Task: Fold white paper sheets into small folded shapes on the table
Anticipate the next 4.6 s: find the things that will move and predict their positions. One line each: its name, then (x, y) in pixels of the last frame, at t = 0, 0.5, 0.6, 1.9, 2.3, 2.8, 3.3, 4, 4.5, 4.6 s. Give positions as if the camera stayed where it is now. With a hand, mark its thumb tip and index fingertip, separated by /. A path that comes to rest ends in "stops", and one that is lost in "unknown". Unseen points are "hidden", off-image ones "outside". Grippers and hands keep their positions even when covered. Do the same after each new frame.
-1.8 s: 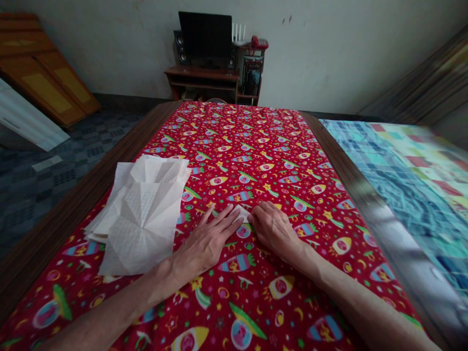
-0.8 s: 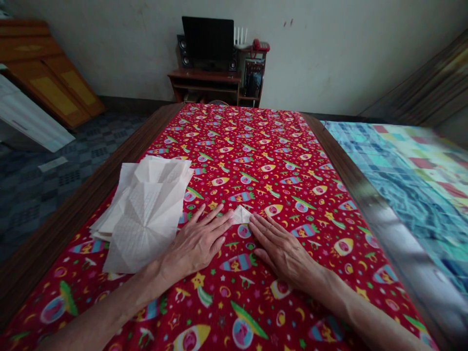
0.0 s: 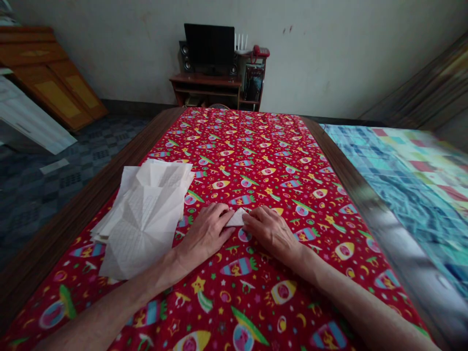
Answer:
small folded white paper boat: (238, 218) (238, 216) (237, 217) (245, 221) (243, 229) (243, 231) stops
left hand: (233, 227)/(237, 213) (239, 223)/(236, 196) (239, 223)/(238, 197) (234, 224)/(246, 212) (239, 229)/(244, 223) (237, 231)/(243, 223) (235, 235)/(236, 238) (235, 229)/(231, 235) (234, 230)/(227, 231) (234, 230)/(227, 231)
right hand: (246, 227)/(248, 225) (248, 224)/(247, 229) (248, 225)/(246, 229) (250, 224)/(248, 223) (252, 230)/(247, 225) (254, 233)/(247, 225) (255, 238)/(250, 238) (253, 231)/(256, 236) stops

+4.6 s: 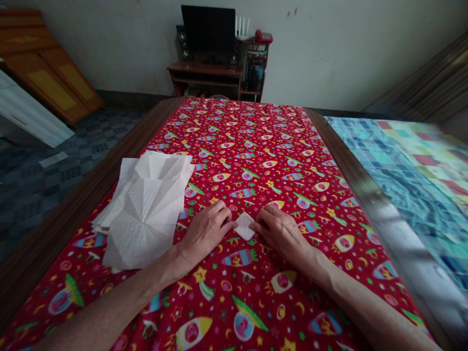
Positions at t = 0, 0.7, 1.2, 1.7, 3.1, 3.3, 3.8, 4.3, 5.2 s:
small folded white paper boat: (244, 226) (243, 215) (243, 219) stops
left hand: (234, 223)/(227, 224) (238, 218)/(234, 222) (239, 218)/(237, 222) (238, 226)/(240, 225) (241, 217)/(232, 217) (239, 218)/(230, 217) (240, 216)/(230, 217) (234, 216)/(229, 214) (240, 214)/(240, 215)
right hand: (253, 224)/(259, 228) (249, 225)/(249, 227) (252, 217)/(250, 210) (257, 227)/(251, 224) (251, 217)/(255, 221) (253, 217)/(258, 222) (249, 218)/(256, 221) (255, 219)/(260, 224) (253, 225)/(254, 222)

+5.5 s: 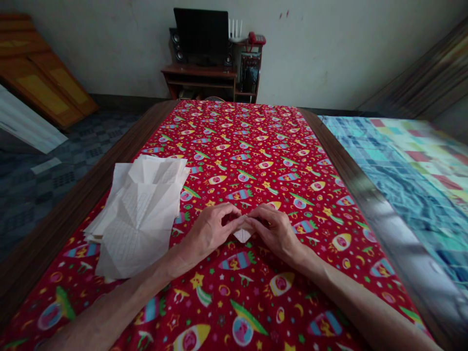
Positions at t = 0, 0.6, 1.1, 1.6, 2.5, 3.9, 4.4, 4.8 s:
small folded white paper boat: (242, 233) (245, 216) (242, 212) (244, 217) (244, 218) (241, 213) (240, 224) (245, 231)
left hand: (242, 218)/(241, 220) (233, 206)/(231, 210) (218, 203)/(217, 208) (225, 220)/(244, 211) (238, 239)/(246, 218) (232, 212)/(231, 206) (235, 218)/(235, 220) (236, 222)/(243, 204)
right hand: (248, 219)/(247, 223) (263, 206)/(261, 211) (267, 205)/(269, 213) (264, 211)/(266, 218) (250, 253)/(244, 223) (257, 231)/(258, 235) (250, 228)/(251, 230) (254, 223)/(257, 231)

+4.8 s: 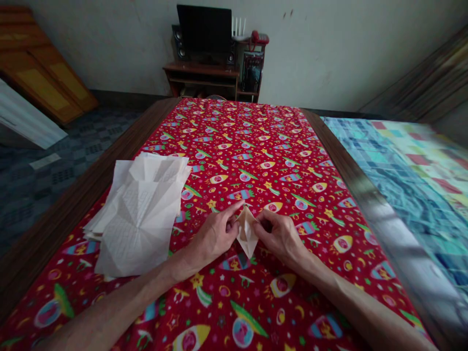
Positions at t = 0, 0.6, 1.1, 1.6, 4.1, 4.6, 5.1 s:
small folded white paper boat: (246, 231) (246, 232) (244, 231) (249, 221) (330, 167) stops
left hand: (237, 222)/(244, 204) (240, 226)/(244, 230) (242, 222)/(243, 230) (246, 219)/(240, 228) unknown
right hand: (255, 224)/(258, 231) (255, 227)/(259, 235) (257, 230)/(258, 224) (260, 224)/(254, 223) (283, 205)/(287, 213) stops

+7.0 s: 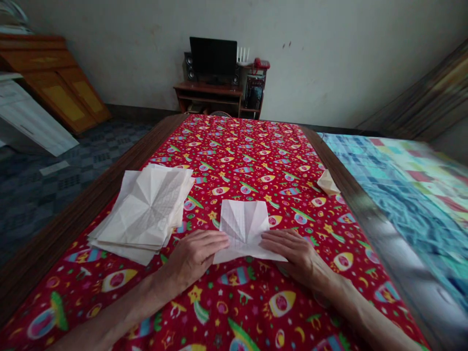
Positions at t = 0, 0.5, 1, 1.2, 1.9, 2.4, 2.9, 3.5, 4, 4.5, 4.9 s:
creased white paper sheet: (245, 235) (245, 224) (244, 220) stops
left hand: (215, 247)/(232, 247) (223, 232)/(222, 240) (224, 224)/(220, 233) (225, 224)/(219, 233) (225, 221)/(217, 230) (224, 220)/(217, 225) (251, 258)/(260, 234) (249, 255)/(257, 234) (228, 254)/(239, 234) (246, 233)/(250, 212) (235, 227)/(238, 207)
right hand: (276, 254)/(262, 247) (271, 235)/(269, 240) (268, 226)/(270, 231) (267, 226)/(270, 231) (266, 220)/(271, 228) (266, 219)/(271, 228) (266, 220)/(270, 227) (264, 239)/(254, 222) (265, 267)/(261, 235) (249, 238)/(248, 213) (257, 232)/(256, 210)

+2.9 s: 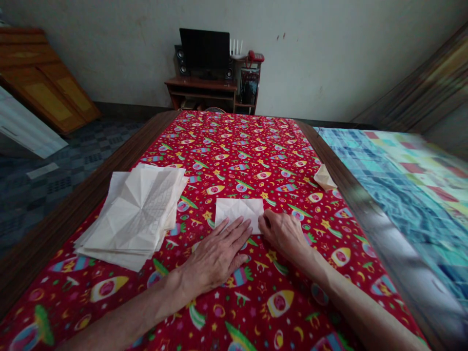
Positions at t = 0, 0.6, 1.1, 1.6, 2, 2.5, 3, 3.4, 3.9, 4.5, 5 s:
creased white paper sheet: (239, 215) (239, 215) (240, 217) (241, 215) (242, 217) (241, 217) (240, 217) (241, 213) (241, 212) (232, 228) (236, 226)
left hand: (248, 258)/(256, 232) (246, 255)/(253, 232) (224, 255)/(235, 233) (243, 232)/(246, 210) (231, 226)/(234, 205) (221, 244)/(233, 227) (217, 237)/(226, 233) (224, 235)/(233, 217) (224, 230)/(228, 228) (214, 233)/(226, 229) (216, 236)/(228, 231)
right hand: (263, 218)/(267, 225) (260, 238)/(250, 221) (262, 266)/(257, 234) (246, 237)/(244, 212) (254, 231)/(253, 208) (256, 262)/(248, 233) (266, 244)/(256, 236) (239, 238)/(229, 228) (240, 236)/(231, 226) (251, 235)/(241, 230) (260, 237)/(251, 235)

